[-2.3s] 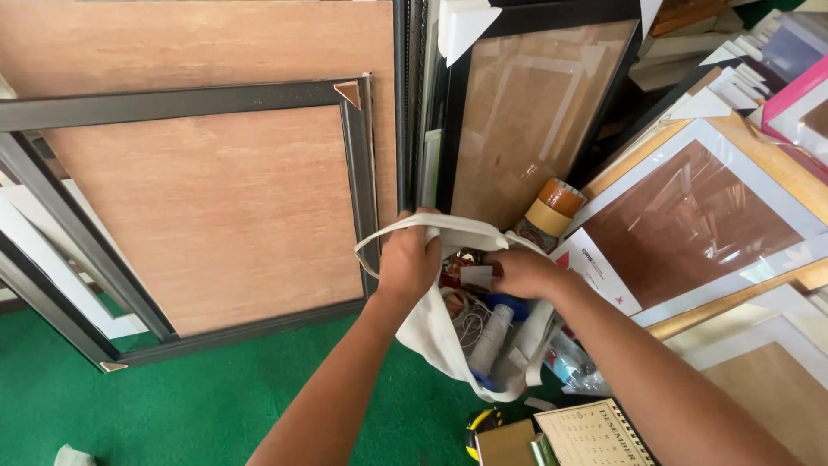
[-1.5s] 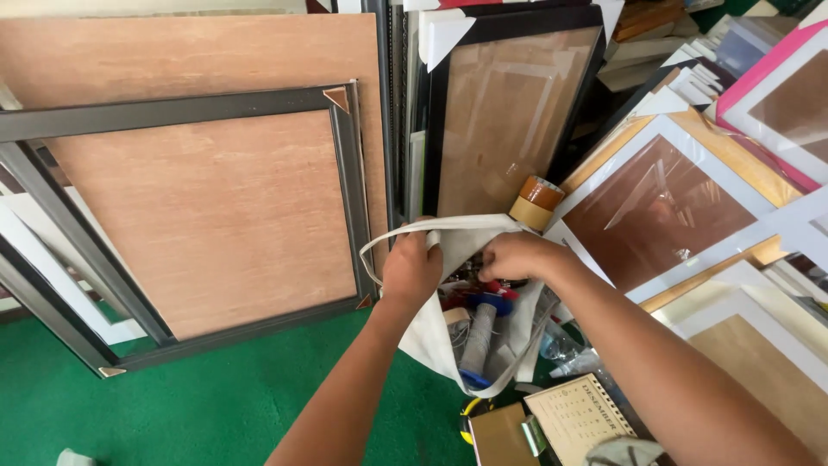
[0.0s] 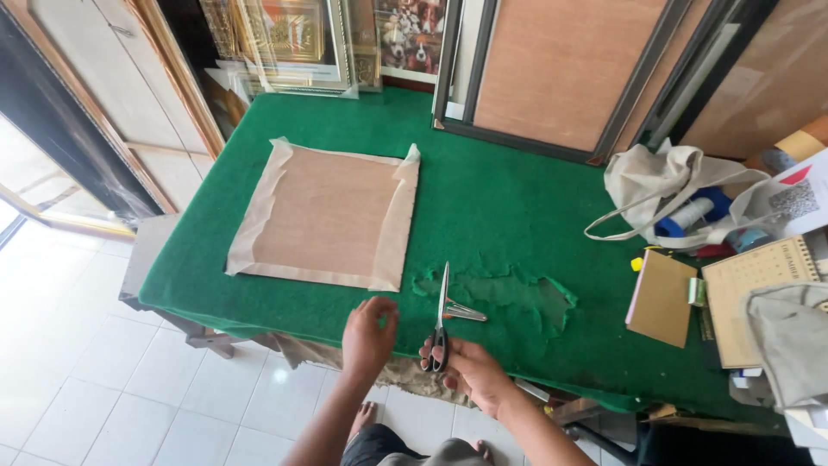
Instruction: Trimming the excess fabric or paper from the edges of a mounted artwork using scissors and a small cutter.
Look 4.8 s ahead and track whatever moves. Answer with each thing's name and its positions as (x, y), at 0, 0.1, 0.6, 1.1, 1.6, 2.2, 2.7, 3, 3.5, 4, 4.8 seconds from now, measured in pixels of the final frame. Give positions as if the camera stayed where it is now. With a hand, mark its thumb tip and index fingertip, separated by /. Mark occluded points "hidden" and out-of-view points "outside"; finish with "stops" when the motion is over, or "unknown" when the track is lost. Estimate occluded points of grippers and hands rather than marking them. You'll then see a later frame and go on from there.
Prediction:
black-handled scissors: (440, 324) (418, 322) (360, 330) (354, 312) (347, 305) (359, 291) (366, 283) (375, 275) (378, 260) (384, 250) (391, 224)
left hand: (391, 313)/(394, 310) (365, 303)/(367, 304) (365, 276)/(365, 276) (363, 270)/(367, 273) (361, 274)/(366, 274) (360, 275)/(363, 275) (362, 275)/(366, 271) (364, 274)/(368, 269) (375, 258)/(374, 252) (380, 230)/(370, 222) (382, 231)/(372, 219)
right hand: (433, 350)/(425, 349) (410, 346)/(404, 346) (358, 341)/(344, 349) (357, 328)/(340, 328) (350, 314)/(335, 326) (360, 297)/(346, 314) (361, 283)/(357, 304) (366, 274)/(366, 295) (374, 254)/(371, 280) (384, 245)/(379, 268) (386, 216)/(384, 239)

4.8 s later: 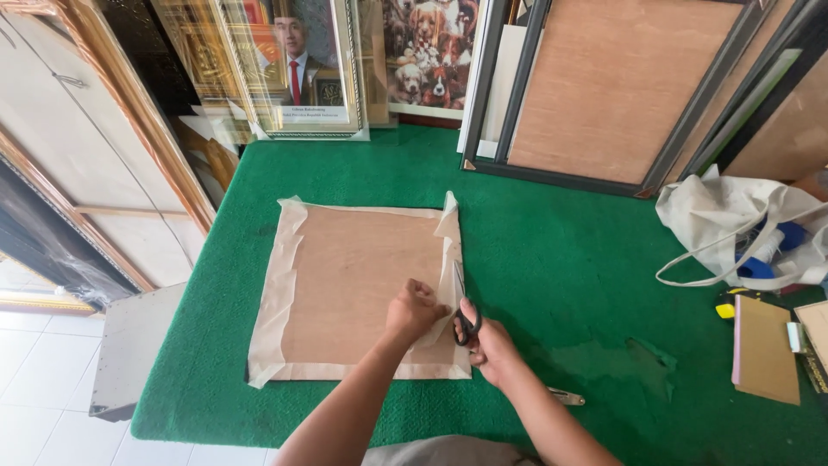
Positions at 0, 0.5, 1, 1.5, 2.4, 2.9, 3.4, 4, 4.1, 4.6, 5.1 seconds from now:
black-handled scissors: (463, 306) (463, 283) (458, 269) (461, 266) (465, 251) (464, 237) (470, 254) (506, 247) (506, 247) (459, 302) (459, 327)
fabric-wrapped plywood board: (366, 287) (365, 284) (365, 285) (365, 284) (365, 286) (362, 290) (364, 287) (356, 285) (349, 292) (285, 331) (279, 331)
left hand: (446, 309)/(427, 294) (447, 308)/(427, 293) (448, 308)/(426, 294) (448, 302)/(427, 291) (442, 224)/(442, 234) (443, 224)/(439, 232) (434, 218)/(423, 216) (462, 279)/(448, 250) (456, 286)/(443, 253) (359, 412)/(364, 368) (412, 315)/(409, 292)
right hand: (460, 299)/(454, 324) (458, 278)/(454, 305) (455, 264)/(450, 287) (462, 257)/(454, 284) (471, 246)/(457, 266) (471, 228)/(455, 253) (481, 252)/(466, 283) (493, 265)/(513, 273) (496, 270)/(521, 273) (476, 334)/(485, 307) (479, 347)/(479, 316)

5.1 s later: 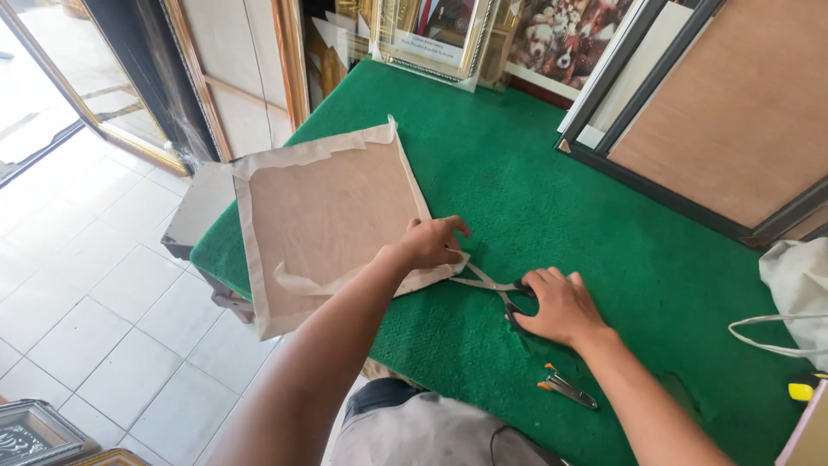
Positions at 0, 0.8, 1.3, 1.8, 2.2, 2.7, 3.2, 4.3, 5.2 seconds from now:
black-handled scissors: (501, 289) (480, 277) (486, 274) (484, 269) (484, 269) (479, 269) (504, 293) (465, 288) (459, 270)
left hand: (460, 259)/(465, 237) (462, 257)/(463, 234) (463, 258)/(464, 235) (463, 258)/(463, 233) (463, 258)/(462, 232) (463, 255)/(462, 231) (420, 258)/(426, 241) (443, 264)/(435, 268) (454, 267)/(434, 270)
right hand: (513, 315)/(525, 287) (498, 296)/(505, 275) (498, 297)/(512, 275) (499, 292)/(512, 270) (498, 288)/(512, 268) (496, 287)/(506, 266) (505, 321)/(519, 311) (475, 293)/(467, 313) (456, 270)/(454, 294)

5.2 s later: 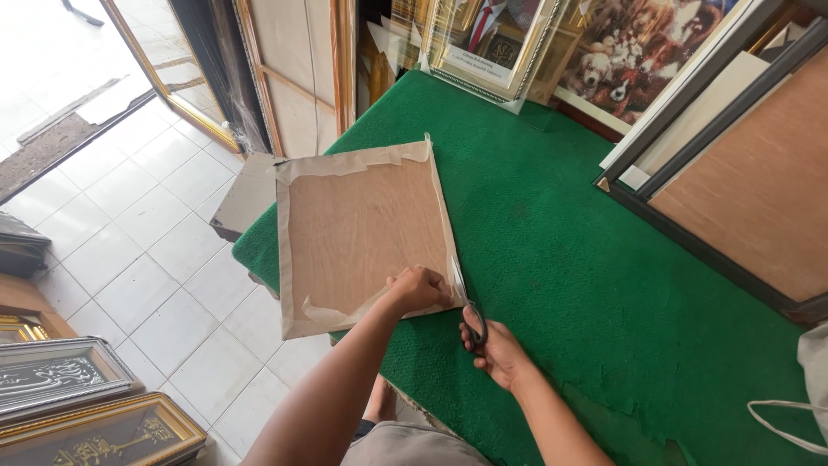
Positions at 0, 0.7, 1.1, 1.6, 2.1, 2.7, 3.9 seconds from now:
black-handled scissors: (467, 306) (466, 286) (465, 269) (463, 260) (461, 252) (453, 226) (449, 200)
left hand: (463, 302)/(444, 300) (448, 241)/(441, 254) (453, 236)/(449, 260) (448, 245)/(449, 256) (442, 246)/(446, 255) (442, 244)/(445, 256) (433, 176)/(425, 191)
right hand: (463, 306)/(460, 327) (464, 282)/(461, 303) (466, 266)/(463, 288) (464, 260)/(459, 284) (464, 244)/(454, 276) (457, 220)/(449, 250) (456, 194)/(448, 219)

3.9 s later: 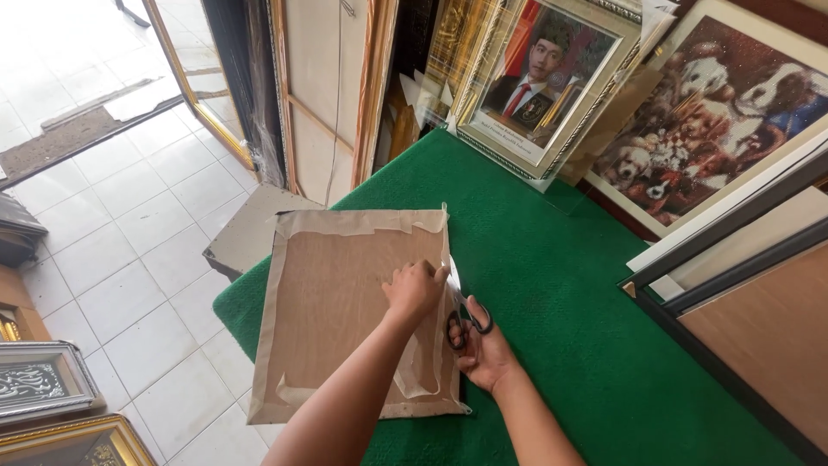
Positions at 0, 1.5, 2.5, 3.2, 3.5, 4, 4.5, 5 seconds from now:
black-handled scissors: (459, 300) (451, 266) (458, 265) (503, 356) (457, 418) (533, 384) (540, 408) (539, 420)
fabric-wrapped plywood board: (358, 308) (359, 304) (357, 307) (360, 318) (367, 330) (359, 327) (345, 333) (344, 346)
left hand: (445, 267)/(434, 277) (440, 268)/(439, 282) (428, 264)/(431, 273) (271, 295)/(261, 294) (301, 270)/(285, 258) (446, 383)/(437, 378) (415, 397)/(409, 393) (311, 397)/(275, 385)
right hand: (469, 296)/(456, 321) (461, 261)/(445, 290) (477, 258)/(441, 287) (495, 370)/(475, 371) (436, 446)/(430, 433) (512, 416)/(549, 411) (520, 436)/(509, 423) (462, 374)/(470, 366)

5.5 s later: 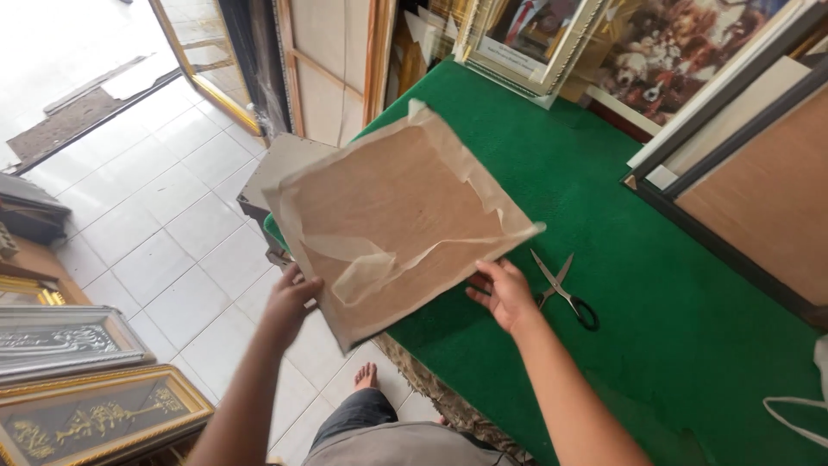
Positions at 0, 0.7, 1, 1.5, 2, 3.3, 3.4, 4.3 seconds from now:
black-handled scissors: (558, 287) (558, 287) (553, 283) (545, 317) (507, 317) (507, 312) (516, 314) (491, 316)
fabric-wrapped plywood board: (395, 220) (380, 207) (381, 206) (387, 213) stops
left hand: (327, 279)/(315, 254) (352, 213)/(358, 199) (449, 317)/(463, 288) (468, 292)/(468, 289) (473, 293)/(474, 292) (468, 282)/(465, 274) (455, 303)/(450, 280) (457, 292)/(454, 283)
right hand: (476, 263)/(484, 257) (452, 311)/(458, 315) (529, 299)/(571, 295) (545, 343)/(552, 336) (522, 348)/(531, 321) (522, 341)/(529, 313) (533, 344)/(540, 315) (502, 333)/(508, 324)

